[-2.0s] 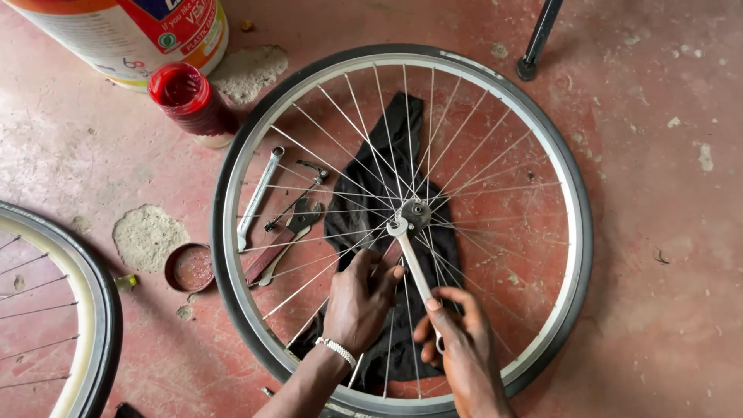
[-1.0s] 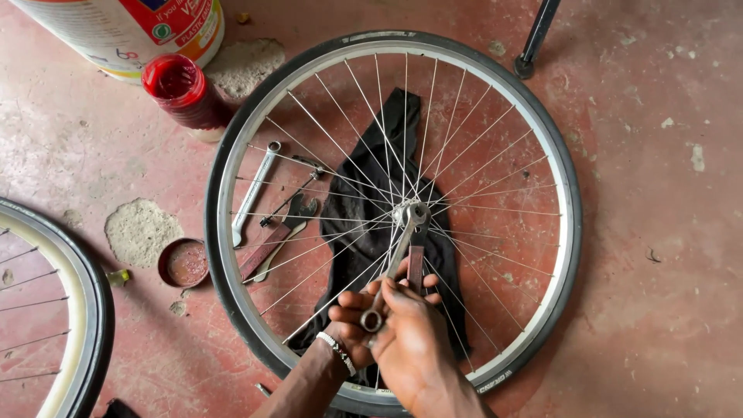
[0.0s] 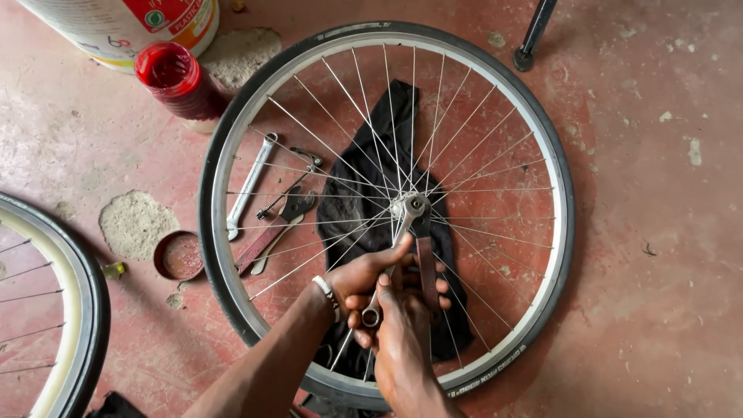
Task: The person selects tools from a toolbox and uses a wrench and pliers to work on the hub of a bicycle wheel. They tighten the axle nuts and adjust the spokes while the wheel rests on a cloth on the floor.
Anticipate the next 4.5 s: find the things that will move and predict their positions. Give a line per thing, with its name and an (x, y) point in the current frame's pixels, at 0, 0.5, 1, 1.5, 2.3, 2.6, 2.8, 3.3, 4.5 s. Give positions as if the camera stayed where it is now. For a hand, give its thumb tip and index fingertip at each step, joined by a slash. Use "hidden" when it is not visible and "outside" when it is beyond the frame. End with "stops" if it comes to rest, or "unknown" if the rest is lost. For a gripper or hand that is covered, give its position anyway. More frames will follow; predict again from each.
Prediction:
long silver combination wrench: (391, 261) (394, 261) (401, 249) (407, 261) (394, 255) (410, 248) (456, 226) (463, 282) (450, 381)
flat black cone wrench with maroon handle: (426, 261) (429, 256) (427, 256) (412, 256) (404, 251) (390, 241) (383, 227) (379, 220) (384, 220)
left hand: (403, 234)/(438, 269) (409, 245)/(447, 254) (399, 232)/(440, 262) (394, 234)/(424, 250) (391, 239)/(406, 248) (379, 231)/(391, 244) (372, 228)/(388, 246) (372, 235)/(375, 217) (384, 232)/(382, 217)
right hand: (385, 278)/(367, 284) (431, 291)/(457, 300) (435, 287)/(448, 296) (402, 296)/(420, 301) (394, 278)/(385, 299) (419, 277)/(419, 308) (487, 244)/(488, 250) (495, 304)/(486, 313) (410, 204)/(401, 197)

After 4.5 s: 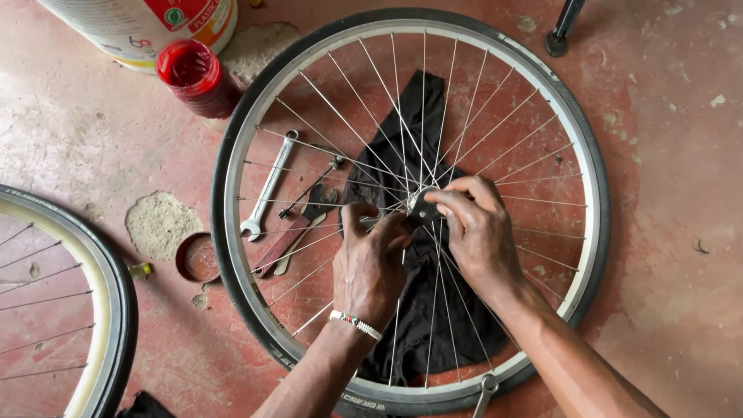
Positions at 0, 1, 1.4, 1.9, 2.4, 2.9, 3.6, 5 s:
right hand: (438, 204)/(427, 197) (430, 216)/(436, 186) (424, 193)/(448, 188) (422, 199)/(443, 191) (423, 199)/(440, 192) (425, 197)/(429, 191) (429, 195)/(427, 188) (420, 198)/(441, 197)

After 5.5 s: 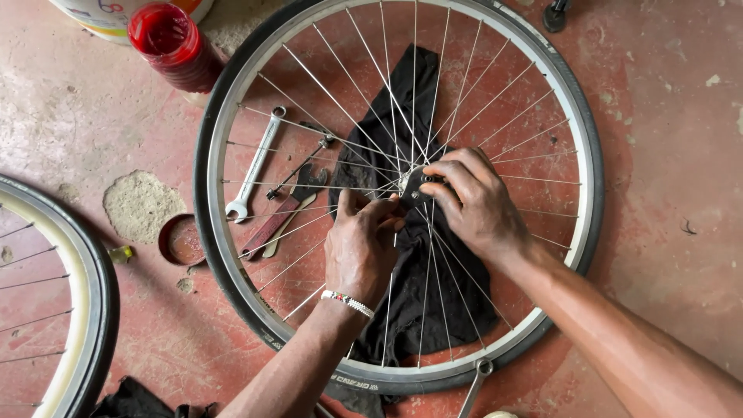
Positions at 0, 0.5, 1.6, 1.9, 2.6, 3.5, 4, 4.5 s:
right hand: (422, 184)/(425, 171) (416, 173)/(433, 197) (430, 172)/(436, 201) (426, 182)/(441, 194) (427, 174)/(440, 198) (425, 177)/(443, 193) (419, 182)/(445, 189) (431, 197)/(429, 162)

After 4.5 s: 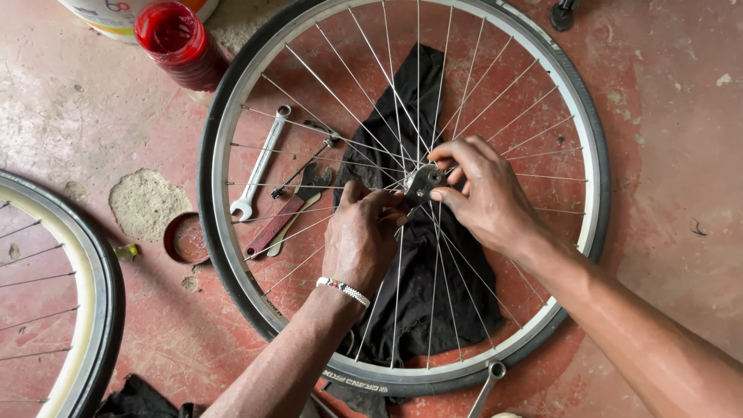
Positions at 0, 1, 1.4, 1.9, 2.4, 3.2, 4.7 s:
bicycle wheel with black tire and silver rim: (404, 187) (403, 188) (408, 188) (400, 192) (416, 192) outside (637, 13)
flat black cone wrench with maroon handle: (413, 199) (413, 198) (413, 197) (372, 214) hidden hidden (328, 254)
left hand: (407, 215)/(403, 204) (403, 214)/(403, 199) (406, 214)/(406, 194) (407, 229)/(416, 172) (408, 189)/(430, 134) outside (352, 283)/(349, 271)
right hand: (436, 194)/(433, 159) (439, 191)/(430, 167) (421, 241)/(431, 194) (535, 272)/(559, 261) (640, 273)/(619, 275) outside outside/(642, 0)

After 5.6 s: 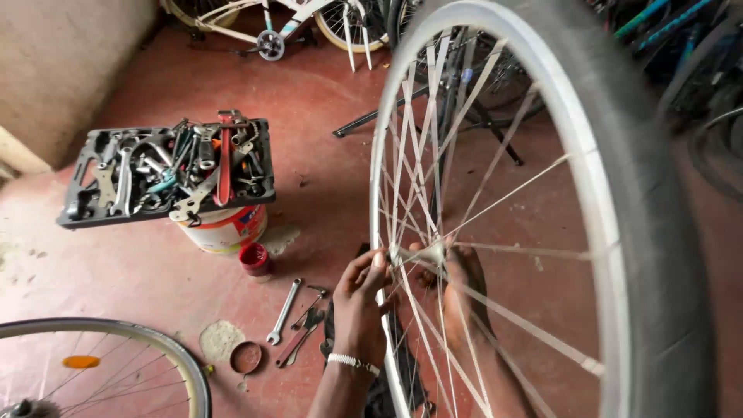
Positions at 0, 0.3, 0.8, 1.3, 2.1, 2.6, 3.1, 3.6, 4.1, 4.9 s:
bicycle wheel with black tire and silver rim: (464, 238) (357, 250) (346, 270) (382, 254) (361, 273) (351, 261) (344, 269) (345, 269) (345, 268) (337, 268)
left hand: (378, 260)/(385, 253) (344, 272)/(354, 263) (368, 287)/(376, 275) (380, 304)/(382, 308) (375, 273)/(386, 263) (372, 266)/(382, 261) (362, 269)/(379, 262) (354, 265)/(378, 263) (351, 267)/(376, 273) (348, 263)/(371, 258)
right hand: (451, 242)/(433, 245) (416, 271)/(404, 265) (388, 264)/(399, 249) (452, 249)/(450, 252) (393, 248)/(396, 239) (382, 238)/(389, 238) (380, 245)/(387, 240) (384, 244)/(374, 234) (386, 241)/(379, 236) (391, 248)/(373, 235)

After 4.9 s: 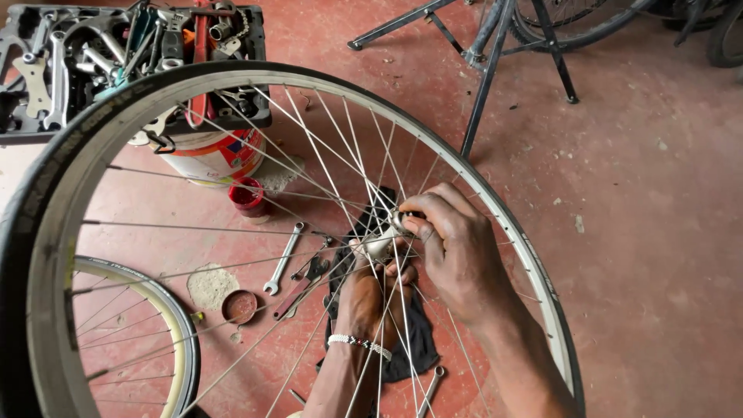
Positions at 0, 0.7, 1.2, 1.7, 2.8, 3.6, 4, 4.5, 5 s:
bicycle wheel with black tire and silver rim: (342, 250) (340, 256) (342, 251) (342, 255) (335, 253) (332, 254) (324, 256) (312, 245) (351, 264)
left hand: (356, 239)/(388, 234) (356, 242)/(384, 237) (353, 241)/(388, 238) (366, 246)/(393, 240) (375, 254)/(380, 263) (380, 265)/(374, 268) (362, 250)/(389, 249) (367, 255)/(375, 244) (381, 260)/(393, 245)
right hand: (425, 230)/(401, 211) (427, 235)/(394, 221) (412, 232)/(396, 218) (412, 222)/(409, 217) (410, 227)/(414, 225) (401, 235)/(417, 231) (411, 236)/(403, 223) (411, 213)/(413, 221) (409, 219)/(426, 247)

